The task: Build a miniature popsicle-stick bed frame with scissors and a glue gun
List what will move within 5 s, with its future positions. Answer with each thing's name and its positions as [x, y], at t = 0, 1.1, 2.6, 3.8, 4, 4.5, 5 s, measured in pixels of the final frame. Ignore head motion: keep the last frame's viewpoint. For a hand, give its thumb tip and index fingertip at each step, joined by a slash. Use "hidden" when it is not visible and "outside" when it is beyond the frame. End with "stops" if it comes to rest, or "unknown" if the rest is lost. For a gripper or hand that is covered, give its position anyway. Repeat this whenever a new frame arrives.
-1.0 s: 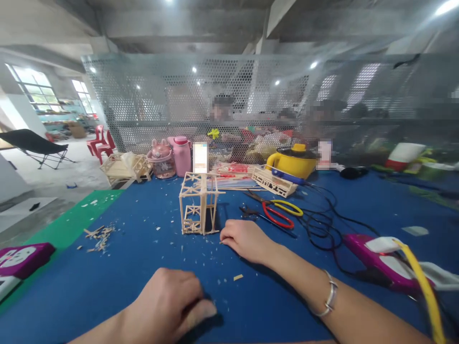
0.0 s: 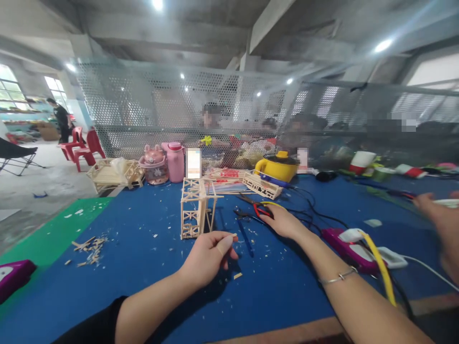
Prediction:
red and yellow handled scissors: [260, 207] [245, 279] [264, 229] stops
small thin wooden stick piece: [234, 236] [217, 234] [199, 249] [184, 232] stops
left hand: [235, 234]/[239, 243] [218, 234]/[221, 247] [197, 253]/[197, 266] [182, 239]/[187, 233] [182, 237]/[184, 236] [185, 233]/[186, 235] [184, 233]/[186, 234]
right hand: [262, 214]/[264, 207] [224, 279]/[222, 259] [202, 249]/[199, 254] [187, 234]/[192, 238] [186, 235]/[192, 240] [187, 234]/[191, 237] [188, 235]/[189, 235]

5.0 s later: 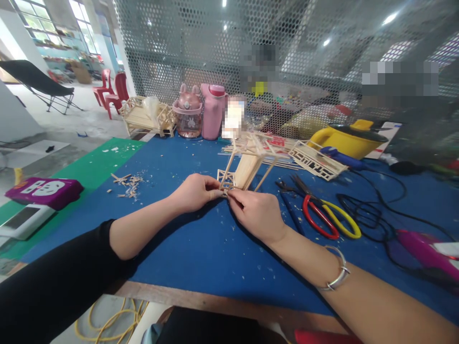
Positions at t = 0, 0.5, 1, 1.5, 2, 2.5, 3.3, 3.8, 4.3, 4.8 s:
red and yellow handled scissors: [321, 211] [321, 211] [321, 211] [321, 211] [321, 211] [321, 211] [320, 210] [316, 208] [330, 216] [417, 309]
left hand: [225, 193]/[224, 195] [224, 193]/[223, 194] [226, 193]/[225, 195] [224, 193]/[224, 194] [224, 193]/[225, 192] [225, 192]/[225, 194] [223, 193]/[223, 195] [212, 191]/[217, 187] [216, 206]/[214, 209] [208, 210]/[206, 212]
right hand: [230, 197]/[228, 196] [228, 197]/[226, 196] [231, 196]/[228, 195] [278, 173]/[272, 172] [265, 179]/[269, 179] [255, 189]/[253, 186] [323, 201]/[327, 200] [312, 207]/[320, 207] [326, 213]/[330, 207] [369, 290]/[340, 262]

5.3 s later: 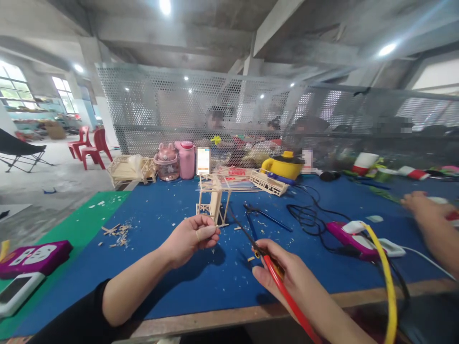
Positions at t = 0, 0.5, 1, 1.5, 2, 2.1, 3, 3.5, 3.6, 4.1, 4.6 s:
red and yellow handled scissors: [271, 268] [248, 263] [250, 271] [250, 271] [277, 262] [284, 244] [289, 238] stops
blue hot glue gun: [282, 179] [282, 179] [282, 179] [282, 179] [282, 179] [282, 179] [274, 176] [286, 177] [289, 177] [233, 231] [225, 230]
small thin wooden stick piece: [217, 226] [213, 225] [213, 229] [213, 231] [225, 242] [221, 233] hidden hidden hidden hidden hidden
left hand: [221, 226]/[213, 228] [223, 235]/[209, 228] [227, 241]/[209, 230] [229, 244]/[208, 233] [230, 242]/[213, 233] [226, 236]/[218, 226] [192, 203]/[190, 203] [191, 215]/[192, 213] [189, 217]/[191, 213] [191, 218]/[192, 216] [191, 218]/[193, 217]
right hand: [252, 266]/[252, 252] [235, 274]/[237, 252] [234, 281]/[234, 257] [233, 288]/[234, 263] [258, 255]/[258, 248] [268, 240]/[276, 231] [272, 176]/[279, 176] unknown

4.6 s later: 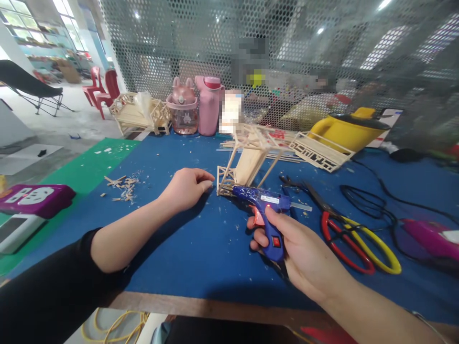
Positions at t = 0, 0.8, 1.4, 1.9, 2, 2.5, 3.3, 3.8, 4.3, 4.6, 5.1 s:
blue hot glue gun: [267, 210] [271, 211] [273, 210] [370, 142] [386, 131] [337, 141] [345, 148] stops
left hand: [211, 183]/[214, 183] [211, 184]/[214, 183] [211, 183]/[213, 182] [214, 174]/[210, 175] [214, 171]/[210, 173] [219, 168]/[224, 166] [234, 194]/[235, 195] [233, 195]/[236, 196] [226, 170]/[226, 169] [219, 150]/[223, 168] [221, 195]/[205, 187]
right hand: [261, 206]/[254, 218] [265, 204]/[261, 222] [268, 206]/[261, 224] unknown

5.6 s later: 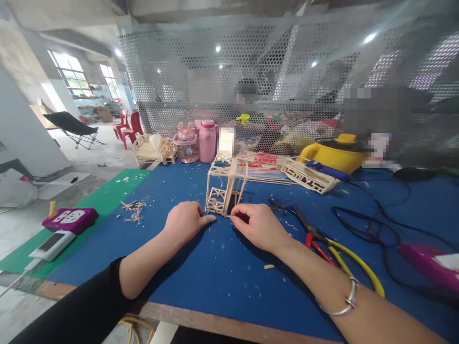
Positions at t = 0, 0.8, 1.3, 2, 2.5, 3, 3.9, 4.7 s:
small thin wooden stick piece: [228, 216] [227, 219] [231, 216] [223, 216] [218, 217] hidden hidden hidden
left hand: [214, 216]/[200, 218] [202, 215]/[200, 222] [210, 199]/[213, 196] [218, 199]/[221, 200] [218, 199]/[221, 200] [217, 198]/[221, 199] [213, 212]/[213, 193] [214, 214]/[211, 194]
right hand: [233, 215]/[233, 222] [232, 220]/[229, 225] [235, 213]/[233, 218] [230, 220]/[227, 219] [224, 219]/[221, 219] [232, 219]/[229, 209] [231, 195]/[231, 192] [230, 196]/[230, 193]

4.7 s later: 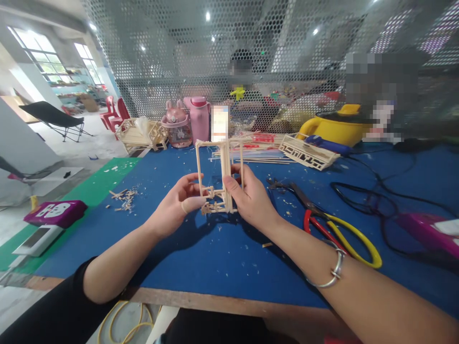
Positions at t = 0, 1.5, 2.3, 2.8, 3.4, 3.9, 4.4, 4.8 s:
miniature popsicle-stick bed frame: [222, 176] [229, 169] [226, 171] [227, 171] [243, 158] [237, 156] [240, 172] [240, 172]
left hand: [208, 196]/[205, 176] [206, 187]/[201, 189] [213, 195]/[203, 174] [194, 176]/[197, 171] [205, 173]/[205, 174] [209, 158]/[213, 158] [212, 167]/[215, 168] [215, 162]/[216, 164]
right hand: [225, 176]/[225, 173] [234, 168]/[235, 170] [229, 171]/[230, 169] [230, 171]/[231, 170] [258, 152]/[251, 161] [241, 169]/[238, 182] [247, 184]/[241, 185] [242, 178]/[231, 176]

